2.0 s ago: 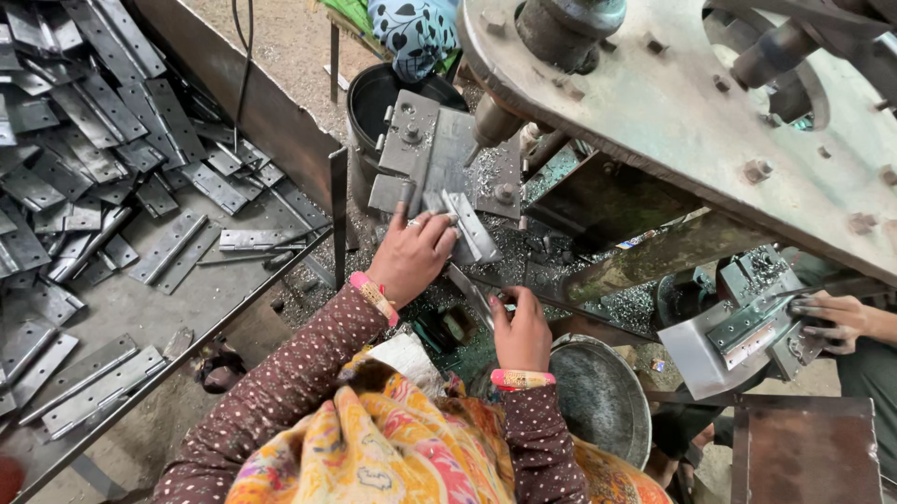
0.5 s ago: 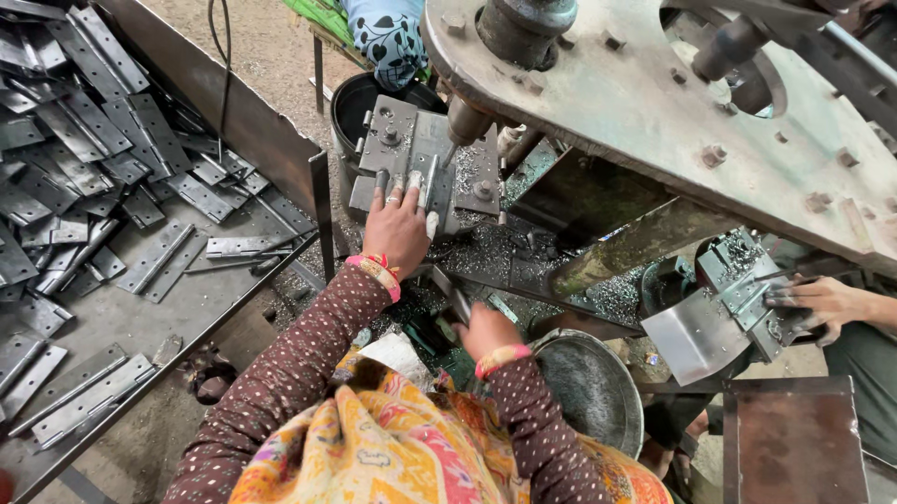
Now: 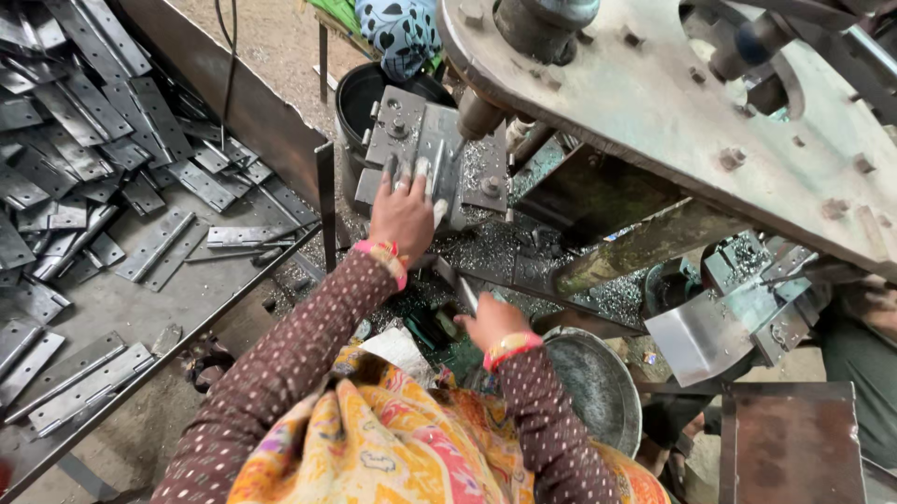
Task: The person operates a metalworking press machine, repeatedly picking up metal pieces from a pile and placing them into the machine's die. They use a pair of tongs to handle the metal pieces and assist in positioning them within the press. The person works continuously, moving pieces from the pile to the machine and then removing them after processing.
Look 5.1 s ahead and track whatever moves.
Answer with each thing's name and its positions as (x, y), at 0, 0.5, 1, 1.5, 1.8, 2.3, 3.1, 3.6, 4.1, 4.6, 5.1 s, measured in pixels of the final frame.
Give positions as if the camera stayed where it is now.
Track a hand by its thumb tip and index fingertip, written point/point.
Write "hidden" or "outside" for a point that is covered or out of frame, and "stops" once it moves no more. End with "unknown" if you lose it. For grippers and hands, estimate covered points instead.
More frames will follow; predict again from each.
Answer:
steel butt hinge: (439, 168) (441, 167) (442, 149) (460, 125) (463, 136) stops
bent metal lever handle: (464, 290) (455, 302) (454, 309) (467, 306) (491, 302) (503, 312) (504, 315) (498, 316) (492, 317) (497, 312) (503, 313)
thin hooked metal rod: hidden hidden hidden hidden hidden hidden hidden hidden (153, 272) (154, 254) (112, 232)
left hand: (426, 211)/(419, 199) (432, 215)/(422, 209) (437, 207)/(422, 210) (452, 184)/(443, 182) (338, 264)/(330, 248) (102, 276)/(78, 259) (270, 66)/(230, 39) (193, 83)/(188, 71) (121, 329)/(103, 310) (129, 333)/(108, 315) (128, 305)/(129, 294)
right hand: (462, 322)/(485, 316) (456, 335)/(478, 329) (449, 340)/(474, 338) (466, 338)/(487, 342) (487, 330)/(515, 330) (495, 338)/(524, 344) (498, 339)/(523, 340) (492, 339)/(517, 338) (485, 340)/(514, 347) (491, 334)/(518, 338) (496, 336)/(523, 339)

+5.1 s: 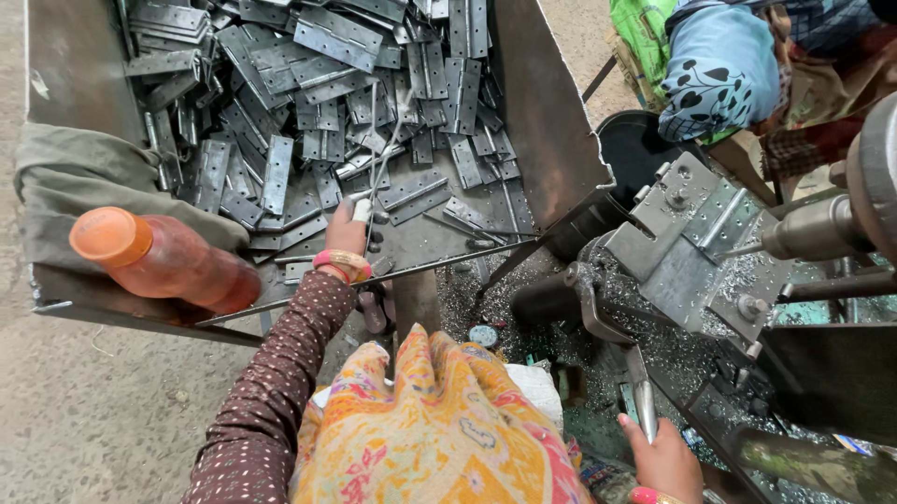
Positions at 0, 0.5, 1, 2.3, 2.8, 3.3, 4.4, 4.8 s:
thin hooked metal rod: (390, 147) (304, 21) (298, 32) (408, 122) (482, 105) hidden hidden hidden
left hand: (367, 204)/(369, 196) (327, 97)/(316, 86) (307, 104)/(303, 109) (387, 196)/(384, 192) (445, 206)/(440, 192) (569, 64)/(589, 60) (456, 201)/(486, 195) (456, 200)/(491, 193)

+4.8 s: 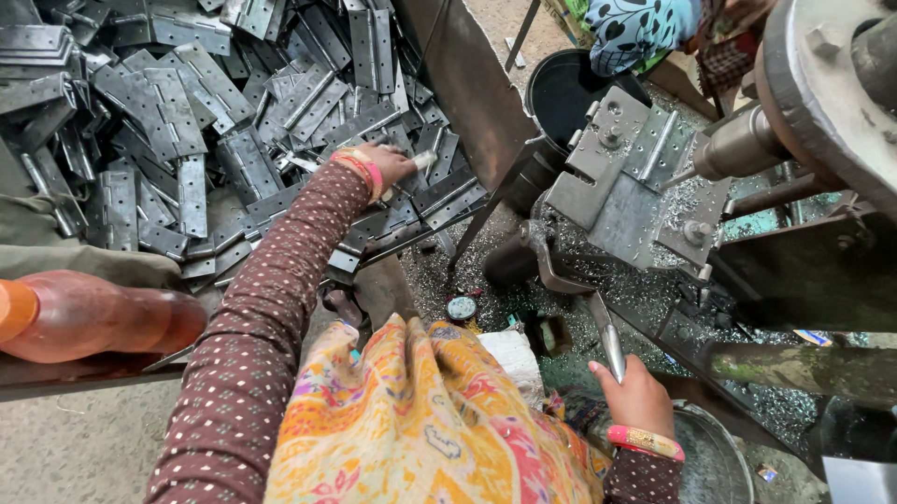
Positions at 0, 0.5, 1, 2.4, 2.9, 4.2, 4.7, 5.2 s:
steel butt hinge: hidden (409, 161) (541, 158) (631, 171) (637, 161) (616, 215) (606, 196) (602, 211)
bent metal lever handle: (610, 343) (616, 346) (597, 336) (596, 317) (595, 311) (613, 320) (613, 321) (608, 315)
left hand: (388, 179)/(424, 164) (408, 172)/(414, 162) (551, 130)/(559, 51) (606, 209)/(602, 193) (605, 206)/(596, 202) (585, 261)/(595, 241) (640, 220)/(636, 212) (582, 240)/(566, 206)
right hand: (594, 363)/(621, 377) (598, 364)/(621, 374) (581, 359)/(611, 367) (583, 343)/(607, 347) (581, 342)/(606, 349) (634, 317)/(657, 318) (640, 325)/(666, 327) (627, 325)/(645, 325)

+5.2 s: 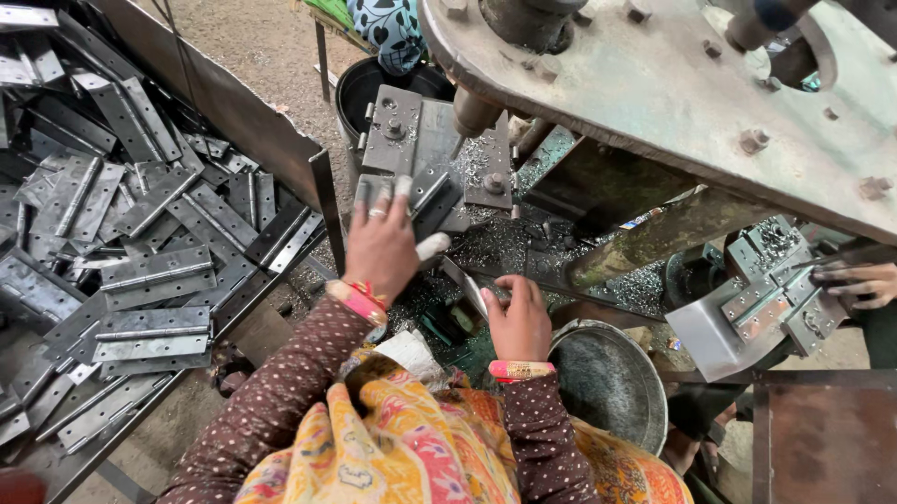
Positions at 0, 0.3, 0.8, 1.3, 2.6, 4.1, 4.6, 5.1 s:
steel butt hinge: (428, 200) (433, 210) (440, 171) (435, 151) (434, 124) (449, 115) stops
steel butt hinge: hidden hidden hidden hidden hidden (290, 208) (420, 170) (439, 206)
bent metal lever handle: (469, 288) (471, 288) (464, 301) (470, 282) (461, 306) (495, 295) (488, 295) (480, 298)
left hand: (421, 232)/(397, 207) (447, 251)/(411, 217) (437, 220)/(426, 207) (431, 197)/(426, 192) (432, 172)/(429, 167) (286, 210)/(276, 188) (438, 190)/(403, 151) (455, 256)/(426, 224)
right hand: (487, 291)/(502, 285) (482, 298)/(494, 296) (461, 328)/(481, 322) (470, 314)/(495, 304) (462, 332)/(484, 323) (486, 321)/(514, 320) (479, 321)/(507, 320) (473, 328)/(504, 321)

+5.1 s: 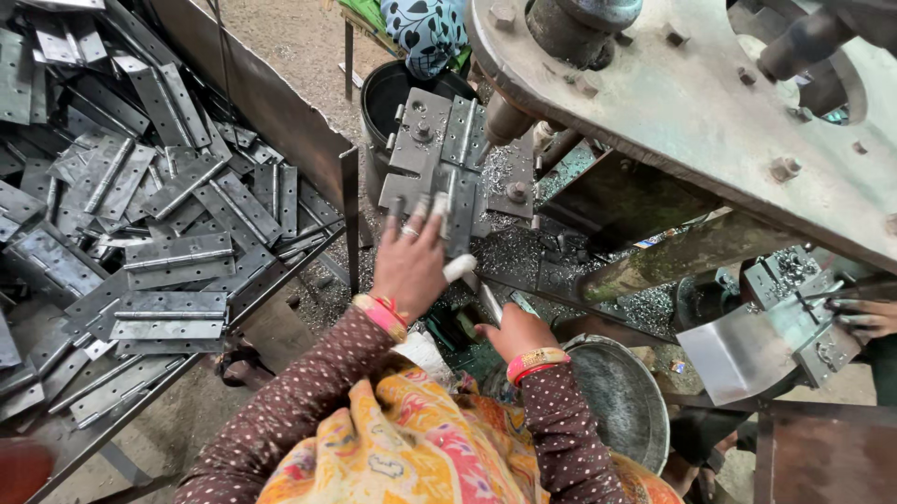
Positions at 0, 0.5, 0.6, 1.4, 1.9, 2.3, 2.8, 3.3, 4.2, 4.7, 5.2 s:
steel butt hinge: (451, 207) (461, 179) (461, 171) (463, 147) (465, 130) (463, 117) (469, 226) (414, 184) (463, 174) (465, 173) (469, 178)
bent metal lever handle: (486, 300) (473, 315) (472, 305) (484, 286) (482, 286) (469, 303) (502, 297) (494, 290) (473, 303) (476, 303) (476, 319)
left hand: (465, 257)/(437, 224) (450, 223)/(445, 206) (456, 223)/(450, 210) (451, 193)/(447, 191) (441, 187)/(439, 187) (444, 167)/(441, 178) (452, 245)/(458, 222) (452, 204)/(453, 177) (455, 218)/(446, 204) (457, 221)/(448, 215) (450, 218)/(446, 219)
right hand: (478, 330)/(509, 324) (473, 340)/(492, 329) (469, 341)/(489, 333) (479, 320)/(506, 314) (476, 319)/(504, 312) (465, 340)/(486, 338) (519, 279)/(540, 269) (509, 281)/(524, 276) (471, 335)/(493, 333) (472, 335)/(494, 335) (474, 344)/(498, 352)

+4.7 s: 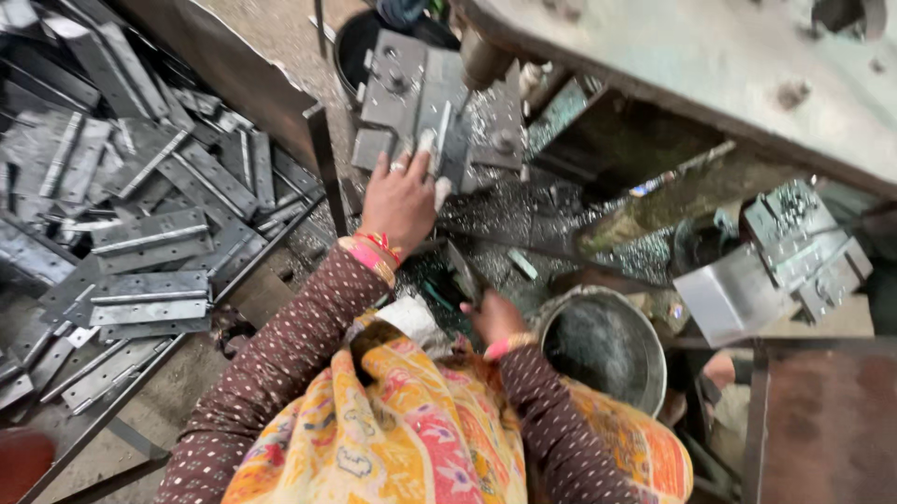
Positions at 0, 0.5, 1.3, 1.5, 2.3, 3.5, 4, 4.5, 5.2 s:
steel butt hinge: (442, 140) (449, 146) (452, 122) (453, 109) (456, 101) (441, 84) stops
steel butt hinge: (151, 239) (151, 239) (151, 239) (151, 239) (151, 239) (177, 233) (206, 179) (440, 184) (436, 148)
bent metal lever handle: (464, 276) (466, 292) (472, 264) (470, 267) (469, 273) (490, 270) (481, 274) (479, 269) (473, 266)
left hand: (436, 193)/(428, 186) (430, 190)/(427, 192) (438, 169)/(427, 168) (444, 162)/(430, 161) (438, 174)/(434, 168) (176, 247)/(160, 198) (224, 175)/(222, 153) (453, 219)/(430, 190) (438, 183)/(425, 166)
right hand: (461, 309)/(484, 307) (465, 317)/(489, 324) (470, 293)/(494, 285) (470, 301)/(494, 295) (467, 305)/(490, 303) (482, 294)/(511, 297) (473, 301)/(500, 298) (470, 296)/(501, 289) (471, 295)/(496, 289)

